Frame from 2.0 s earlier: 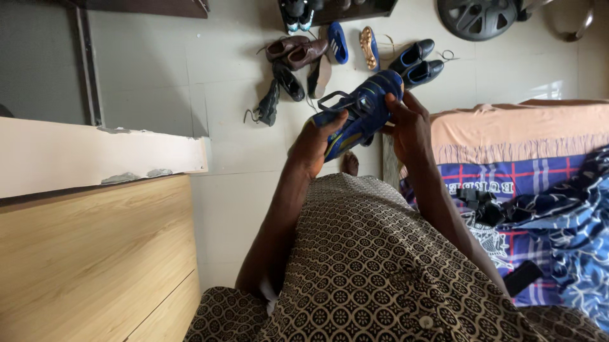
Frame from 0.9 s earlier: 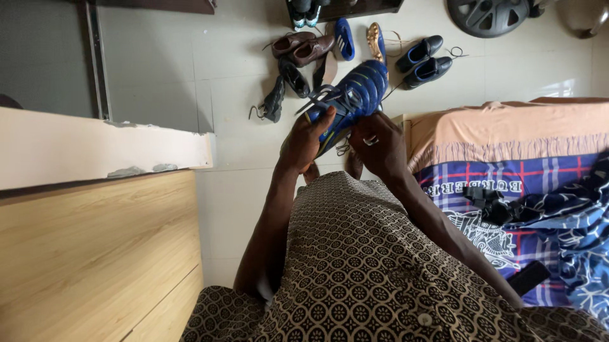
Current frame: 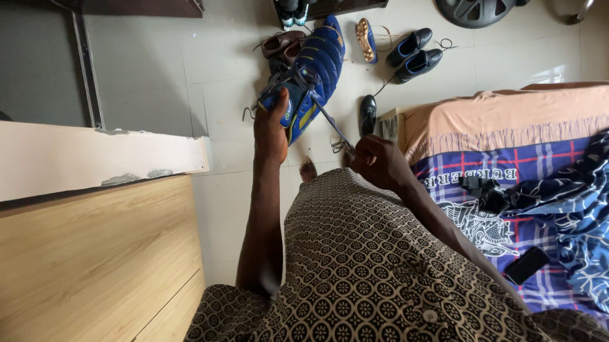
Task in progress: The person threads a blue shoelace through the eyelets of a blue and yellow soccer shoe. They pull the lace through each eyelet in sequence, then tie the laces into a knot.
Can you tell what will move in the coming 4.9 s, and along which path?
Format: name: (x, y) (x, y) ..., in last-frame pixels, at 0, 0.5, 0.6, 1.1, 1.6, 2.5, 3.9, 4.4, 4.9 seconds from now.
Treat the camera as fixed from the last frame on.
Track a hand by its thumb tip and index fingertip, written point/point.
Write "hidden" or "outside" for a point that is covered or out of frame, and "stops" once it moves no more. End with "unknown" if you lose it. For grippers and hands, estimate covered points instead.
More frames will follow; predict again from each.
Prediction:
blue and yellow soccer shoe: (304, 84) (311, 92) (312, 98) (321, 124) (330, 126) (338, 128) (332, 121) stops
blue shoelace: (324, 112) (319, 102) (319, 102) (336, 127) (343, 114) (354, 95) (342, 105) stops
left hand: (281, 92)/(285, 86) (306, 107)/(304, 102) (307, 117)/(308, 109) (330, 136)/(329, 123) (337, 136)/(328, 135) (331, 137)/(330, 124) (334, 134)/(331, 135) (329, 129)/(328, 130) (330, 129)/(330, 126)
right hand: (354, 159)/(361, 159) (346, 148)/(345, 145) (350, 136)/(348, 132) (340, 130)/(331, 127) (353, 104)/(346, 92) (379, 68)/(381, 60) (348, 134)/(350, 128) (347, 134)/(348, 123) (352, 119)/(351, 112)

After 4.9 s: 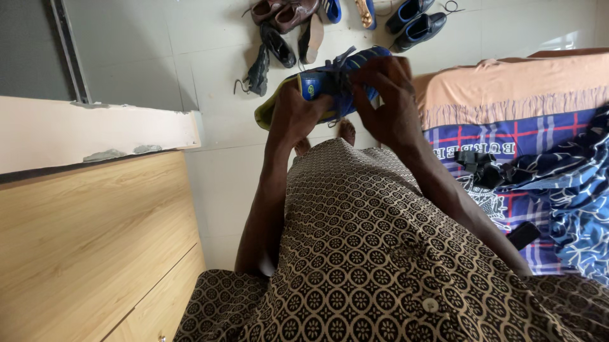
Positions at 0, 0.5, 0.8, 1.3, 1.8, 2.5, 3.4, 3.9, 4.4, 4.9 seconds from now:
blue and yellow soccer shoe: (329, 85) (329, 87) (328, 91) (325, 88) (333, 86) (335, 80) (343, 89) (335, 82) stops
blue shoelace: (341, 70) (340, 71) (338, 72) (335, 69) (346, 69) (347, 65) (353, 73) (343, 67) stops
left hand: (330, 98)/(330, 95) (331, 99)/(329, 99) (330, 100)/(323, 101) (324, 98)/(318, 98) (334, 96)/(331, 92) (333, 87)/(331, 79) (340, 88)/(337, 87) (331, 87)/(330, 92) (327, 84)/(324, 85) (339, 86)/(333, 77)
right hand: (354, 87)/(354, 80) (353, 98)/(357, 92) (351, 104)/(355, 97) (342, 104)/(347, 82) (358, 93)/(356, 92) (370, 72)/(367, 76) (372, 78)/(373, 80) (364, 85)/(361, 83) (359, 88)/(361, 80) (359, 84)/(365, 83)

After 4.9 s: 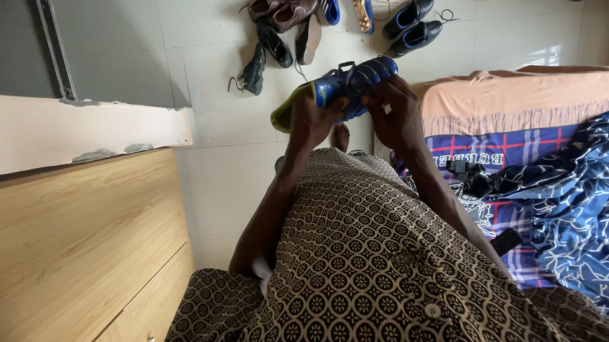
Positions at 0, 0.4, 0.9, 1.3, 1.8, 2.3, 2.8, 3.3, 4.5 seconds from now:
blue shoelace: (349, 78) (357, 84) (355, 78) (356, 79) (358, 75) (358, 75) (354, 63) (347, 70) (348, 71)
left hand: (346, 100)/(340, 89) (348, 97)/(337, 100) (345, 97)/(340, 94) (346, 94)/(338, 91) (341, 91)/(338, 86) (340, 106)/(344, 99) (347, 98)/(349, 91) (332, 91)/(339, 90) (329, 87)/(334, 85)
right hand: (366, 99)/(373, 98) (375, 104)/(377, 111) (362, 111)/(368, 107) (374, 95)/(377, 92) (390, 60)/(385, 62) (389, 62)/(407, 45) (362, 80)/(369, 74) (365, 99)/(371, 89) (367, 86)/(364, 91)

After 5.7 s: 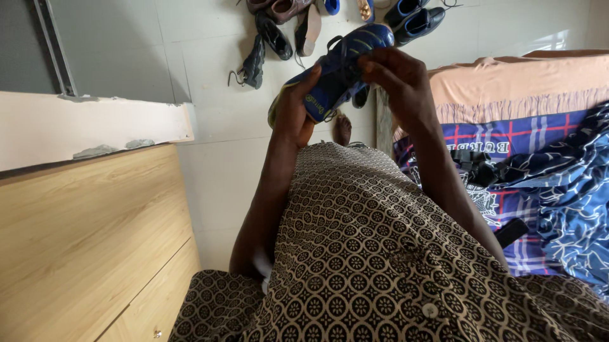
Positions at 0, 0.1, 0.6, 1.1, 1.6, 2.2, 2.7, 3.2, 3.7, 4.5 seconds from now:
blue shoelace: (346, 63) (347, 63) (348, 65) (345, 74) (343, 76) (342, 75) (341, 77) (341, 78) (339, 73) (338, 71)
left hand: (314, 70)/(328, 65) (310, 69)/(326, 62) (311, 67)/(328, 66) (310, 74)/(324, 73) (309, 75)/(321, 73) (306, 72)/(319, 68) (308, 73)/(320, 73) (312, 76)/(322, 77) (319, 77)/(327, 79) (319, 77)/(327, 83)
right hand: (368, 66)/(363, 60) (365, 75)/(365, 54) (359, 83)/(360, 77) (361, 92)/(368, 89) (365, 94)/(366, 97) (364, 87)/(367, 72) (364, 96)/(370, 73) (372, 100)/(368, 78) (346, 87)/(350, 84) (353, 90)/(357, 92)

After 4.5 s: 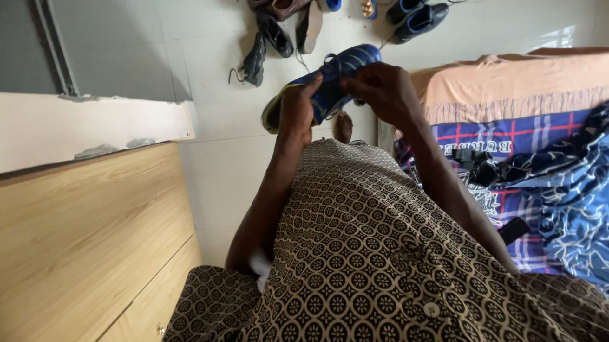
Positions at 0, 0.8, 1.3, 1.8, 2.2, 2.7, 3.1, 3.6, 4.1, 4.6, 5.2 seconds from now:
blue and yellow soccer shoe: (328, 85) (330, 86) (329, 80) (324, 81) (326, 72) (323, 79) (326, 82) (326, 92) (324, 93) (319, 94) (316, 107)
blue shoelace: (337, 69) (343, 76) (340, 70) (337, 77) (349, 62) (336, 73) (335, 88) (332, 107) (332, 102) (327, 106) (325, 123)
left hand: (318, 75)/(326, 81) (320, 79)/(322, 101) (314, 74)/(323, 78) (309, 74)/(312, 73) (309, 63)/(313, 64) (304, 75)/(313, 74) (299, 80)/(309, 76) (308, 91)/(317, 84) (296, 90)/(304, 88) (284, 92)/(296, 88) (281, 106)/(292, 101)
right hand: (352, 88)/(356, 90) (352, 81)/(353, 86) (353, 84)/(357, 91) (361, 92)/(357, 102) (387, 64)/(396, 61) (338, 102)/(342, 87) (340, 119)/(330, 105) (344, 104)/(349, 94) (352, 116)/(358, 114) (356, 113)/(358, 112) (341, 131)/(346, 125)

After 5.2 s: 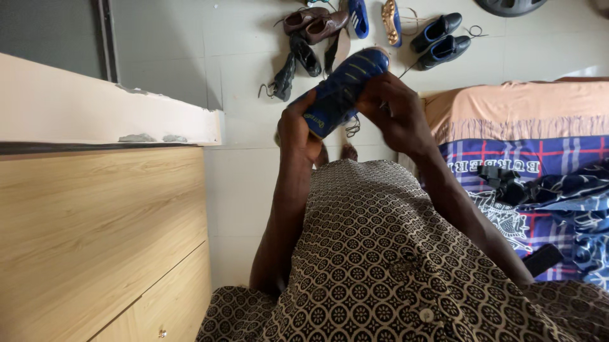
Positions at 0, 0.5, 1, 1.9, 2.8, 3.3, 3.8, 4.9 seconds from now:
blue and yellow soccer shoe: (339, 96) (339, 101) (342, 101) (337, 92) (350, 101) (358, 100) (351, 114) (354, 112)
blue shoelace: (347, 99) (348, 100) (350, 102) (355, 99) (370, 107) stops
left hand: (308, 91)/(317, 90) (313, 96)/(323, 94) (312, 98)/(323, 95) (315, 84)/(320, 84) (322, 71)/(336, 80) (315, 86)/(330, 86) (341, 103)/(356, 109) (338, 111)/(345, 103)
right hand: (362, 108)/(366, 103) (355, 108)/(356, 100) (364, 121)/(370, 116) (377, 87)/(380, 81) (382, 65)/(382, 74) (400, 62)/(396, 69) (391, 73)/(386, 78) (379, 149)/(428, 43)

